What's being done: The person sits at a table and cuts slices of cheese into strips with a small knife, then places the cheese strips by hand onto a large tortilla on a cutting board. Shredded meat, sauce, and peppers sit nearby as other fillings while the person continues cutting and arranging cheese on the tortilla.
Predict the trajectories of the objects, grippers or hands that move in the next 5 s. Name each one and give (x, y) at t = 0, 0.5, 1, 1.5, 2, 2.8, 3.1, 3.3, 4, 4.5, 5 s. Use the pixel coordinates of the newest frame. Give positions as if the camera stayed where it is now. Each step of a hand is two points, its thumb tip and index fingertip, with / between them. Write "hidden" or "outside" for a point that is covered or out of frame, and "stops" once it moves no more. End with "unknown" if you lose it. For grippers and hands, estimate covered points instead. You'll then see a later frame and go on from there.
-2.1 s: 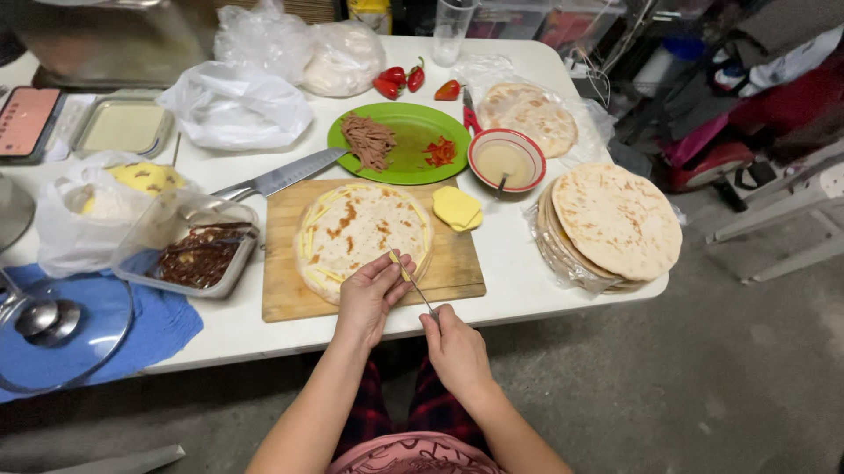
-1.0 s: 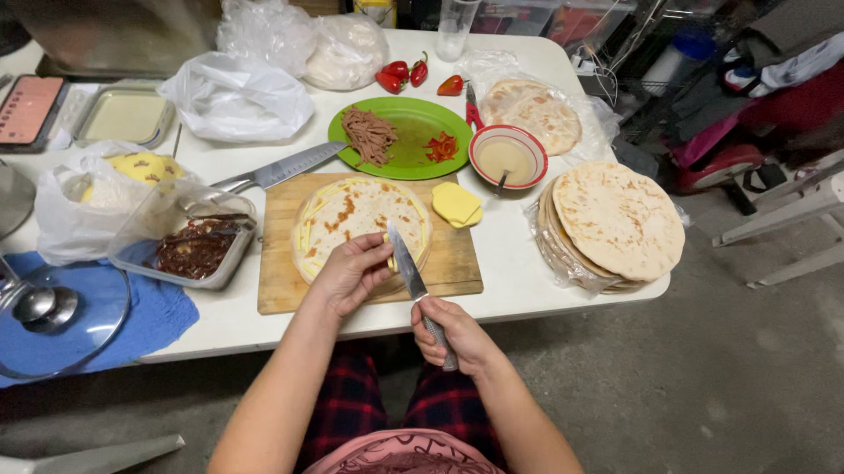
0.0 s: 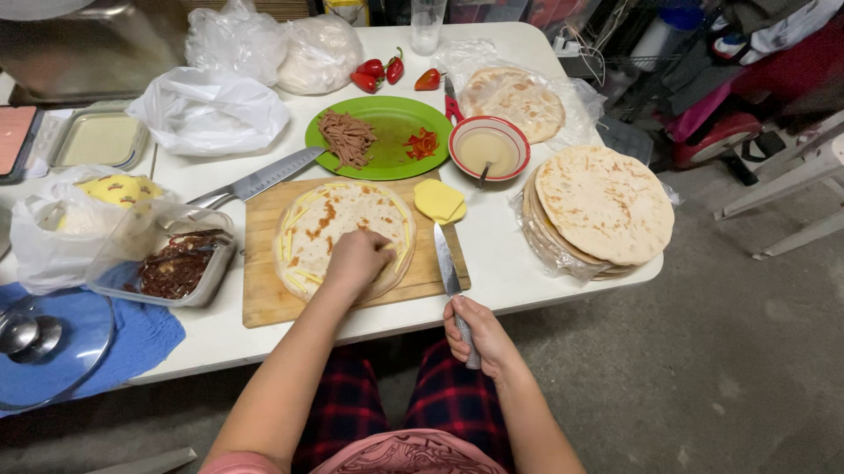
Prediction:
small knife with gray handle: (454, 294) (417, 288) (410, 285) (444, 275) (457, 278) (415, 293) (454, 275) (478, 275) (505, 278) (505, 283) (464, 280)
yellow cheese slice: (438, 199) (438, 199) (438, 199) (438, 199) (438, 199) (438, 199) (438, 199) (438, 199) (438, 199) (444, 198) (404, 236)
thin yellow cheese strips: (389, 246) (382, 245) (386, 249) (388, 232) (395, 228) (387, 246) (385, 215) hidden hidden hidden hidden
left hand: (393, 253)/(388, 244) (376, 245)/(383, 233) (378, 246)/(384, 234) (391, 234)/(391, 228) (400, 225)/(397, 226) (381, 246)/(391, 242) (382, 219)/(383, 212) (381, 216)/(386, 216) (427, 188)/(421, 174) (447, 200)/(429, 177) (394, 236)/(410, 215)
right hand: (459, 297)/(449, 316) (414, 300)/(426, 307) (406, 297)/(419, 302) (440, 283)/(450, 288) (455, 293)/(463, 301) (423, 298)/(416, 318) (460, 284)/(450, 299) (482, 282)/(472, 297) (507, 286)/(495, 301) (506, 290)/(494, 304) (465, 292)/(457, 308)

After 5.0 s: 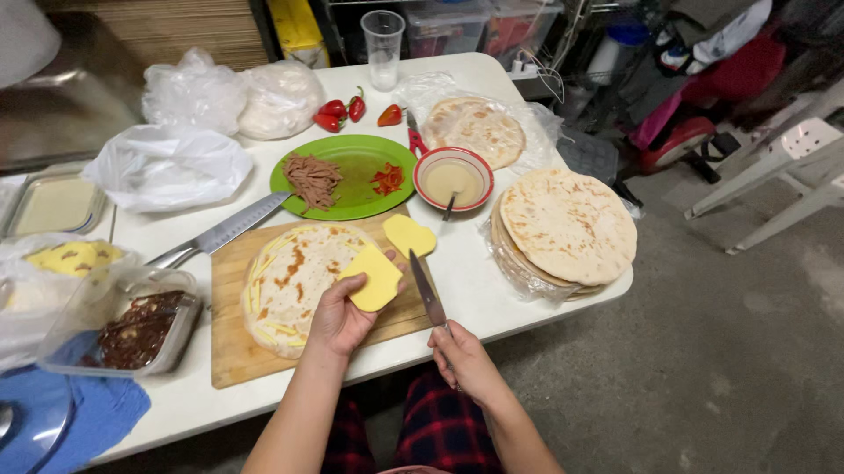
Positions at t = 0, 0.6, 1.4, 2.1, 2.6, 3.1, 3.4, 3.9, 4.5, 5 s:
small knife with gray handle: (437, 316) (422, 319) (424, 312) (474, 317) (379, 361) (367, 361) (360, 367) (362, 365) (363, 364) (414, 333)
yellow cheese slice: (372, 278) (369, 294) (381, 292) (410, 235) (403, 236) stops
thin yellow cheese strips: hidden hidden (400, 276) hidden hidden (320, 331) (325, 333) (327, 332) (330, 336) (330, 277)
left hand: (360, 280)/(377, 256) (375, 300)/(382, 269) (385, 301)/(393, 266) (409, 234)/(391, 190) (336, 319)/(351, 304) (310, 332)/(322, 317) (320, 332)/(326, 314) (322, 333)/(328, 316) (329, 327)/(336, 314) (340, 287)/(342, 285)
right hand: (438, 329)/(432, 345) (418, 328)/(432, 332) (422, 323)/(435, 327) (470, 327)/(469, 343) (389, 366)/(386, 389) (366, 375)/(383, 375) (355, 376)/(374, 377) (357, 373)/(376, 374) (371, 371)/(367, 392) (419, 342)/(413, 361)

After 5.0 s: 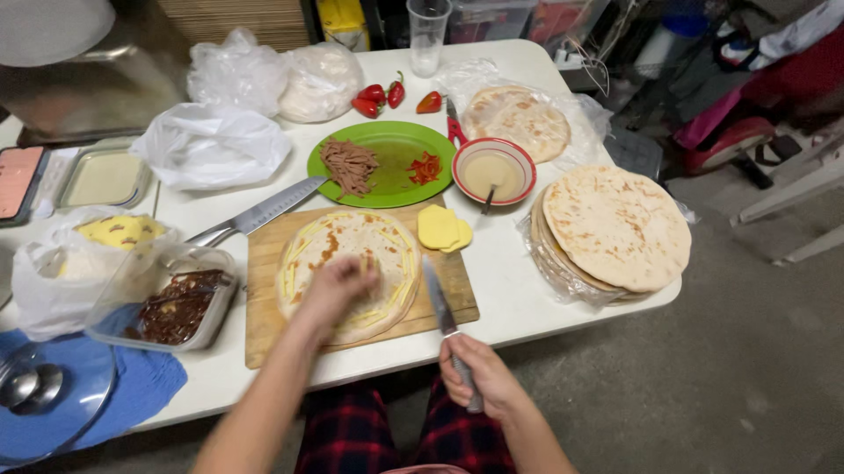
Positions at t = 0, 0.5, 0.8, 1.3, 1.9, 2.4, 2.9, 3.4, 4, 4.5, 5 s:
small knife with gray handle: (448, 329) (490, 334) (487, 336) (408, 332) (393, 329) (395, 324) (391, 345) (431, 327) (462, 327) (423, 332) (389, 326)
thin yellow cheese strips: (365, 266) (366, 219) (358, 219) (356, 286) (361, 287) (365, 290) (358, 309) (344, 274) (333, 234) (332, 270) (358, 288)
left hand: (374, 276)/(376, 274) (357, 222)/(368, 218) (355, 218)/(362, 207) (348, 283)/(360, 270) (357, 290)/(362, 271) (360, 292)/(366, 273) (354, 301)/(362, 290) (354, 274)/(357, 271) (325, 236)/(333, 222) (321, 263)/(336, 253) (348, 285)/(359, 268)
right hand: (453, 338)/(446, 357) (493, 340)/(483, 359) (491, 342)/(481, 361) (406, 345)/(416, 353) (388, 339)/(404, 341) (393, 333)/(410, 338) (398, 352)/(395, 373) (434, 337)/(430, 355) (466, 335)/(460, 356) (426, 345)/(424, 363) (384, 337)/(401, 341)

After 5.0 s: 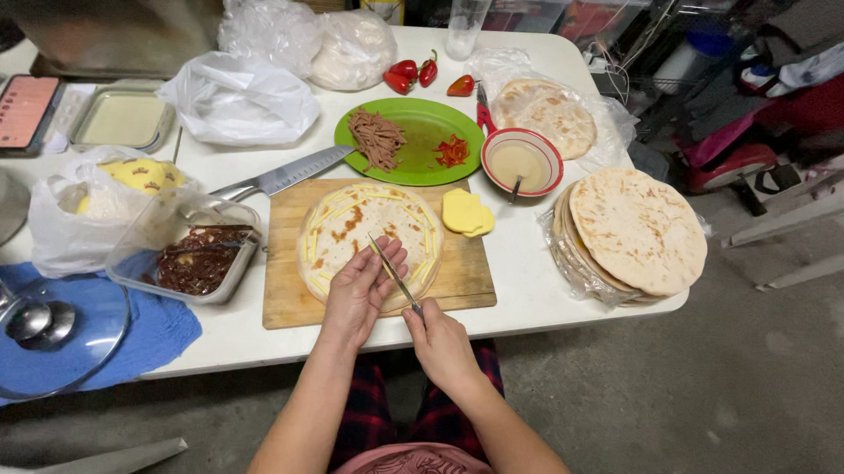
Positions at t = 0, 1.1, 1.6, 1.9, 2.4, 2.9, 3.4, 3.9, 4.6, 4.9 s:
small knife with gray handle: (411, 302) (434, 296) (444, 302) (440, 302) (402, 320) (442, 303) (444, 305) (480, 300) (535, 315) (520, 311)
thin yellow cheese strips: (384, 261) (345, 234) (323, 231) (323, 229) (365, 275) (350, 257) (348, 270) (353, 270) (338, 272) (338, 272)
left hand: (375, 256)/(386, 241) (346, 240)/(343, 232) (328, 233)/(323, 230) (326, 221)/(324, 216) (364, 274)/(369, 262) (350, 268)/(356, 256) (335, 271)/(351, 270) (354, 276)/(366, 269) (471, 217)/(447, 191) (458, 209)/(455, 196)
right hand: (407, 311)/(422, 318) (429, 306)/(442, 313) (440, 310)/(452, 318) (435, 312)/(445, 320) (410, 325)/(404, 349) (446, 311)/(437, 330) (448, 312)/(440, 333) (482, 306)/(472, 325) (537, 321)/(524, 336) (521, 319)/(509, 335)

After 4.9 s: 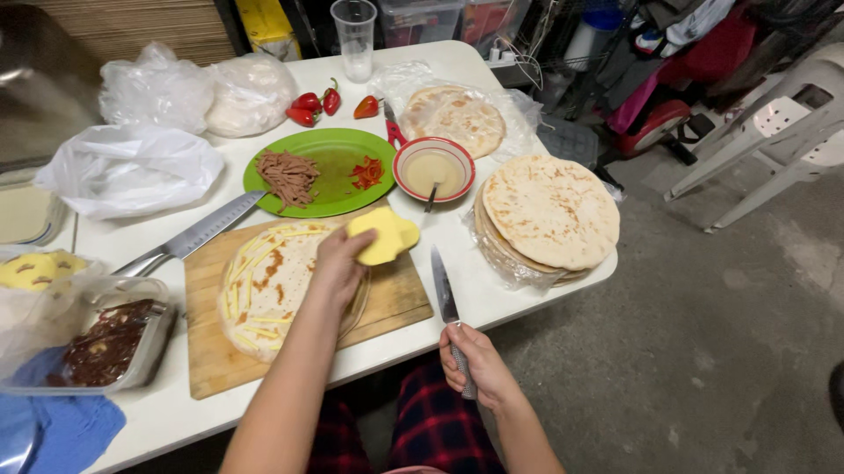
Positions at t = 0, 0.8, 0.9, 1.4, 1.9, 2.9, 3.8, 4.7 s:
small knife with gray handle: (451, 317) (379, 328) (380, 328) (384, 323) (419, 302) (376, 368) (352, 367) (359, 356)
yellow cheese slice: (377, 236) (325, 302) (326, 301) (333, 300) (369, 275) (385, 232) stops
thin yellow cheese strips: hidden hidden hidden (352, 285) hidden hidden (312, 338) (313, 337)
left hand: (371, 231)/(369, 218) (338, 299)/(334, 274) (340, 298)/(336, 273) (347, 298)/(346, 273) (376, 267)/(379, 251) (326, 321)/(341, 304) (303, 336)/(309, 315) (306, 337)/(312, 317)
right hand: (453, 325)/(445, 344) (374, 341)/(391, 343) (375, 340)/(392, 342) (381, 335)/(395, 340) (419, 318)/(425, 327) (384, 376)/(385, 397) (348, 378)/(367, 377) (354, 370)/(365, 376)

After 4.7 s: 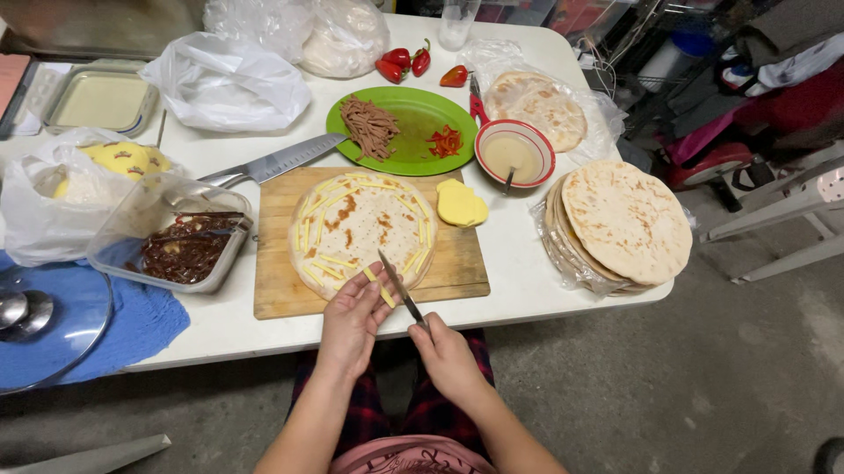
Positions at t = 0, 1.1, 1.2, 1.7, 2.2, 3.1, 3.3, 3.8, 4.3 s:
small knife with gray handle: (417, 316) (457, 320) (458, 318) (447, 320) (415, 312) (416, 307) (411, 311) (440, 288) (470, 298)
thin yellow cheese strips: (380, 287) (360, 254) (361, 256) (360, 230) (387, 272) (380, 274) (380, 275) (370, 247) (380, 263)
left hand: (375, 285)/(381, 268) (351, 257)/(362, 254) (352, 259)/(361, 255) (364, 243)/(366, 230) (383, 272)/(387, 253) (378, 269)/(384, 254) (379, 265)/(385, 255) (377, 239)/(381, 237) (377, 267)/(376, 262)
right hand: (411, 328)/(418, 337) (462, 330)/(455, 349) (464, 328)/(456, 348) (450, 333)/(445, 351) (411, 323)/(426, 328) (414, 317)/(410, 328) (417, 321)/(412, 342) (444, 299)/(436, 318) (474, 305)/(464, 324)

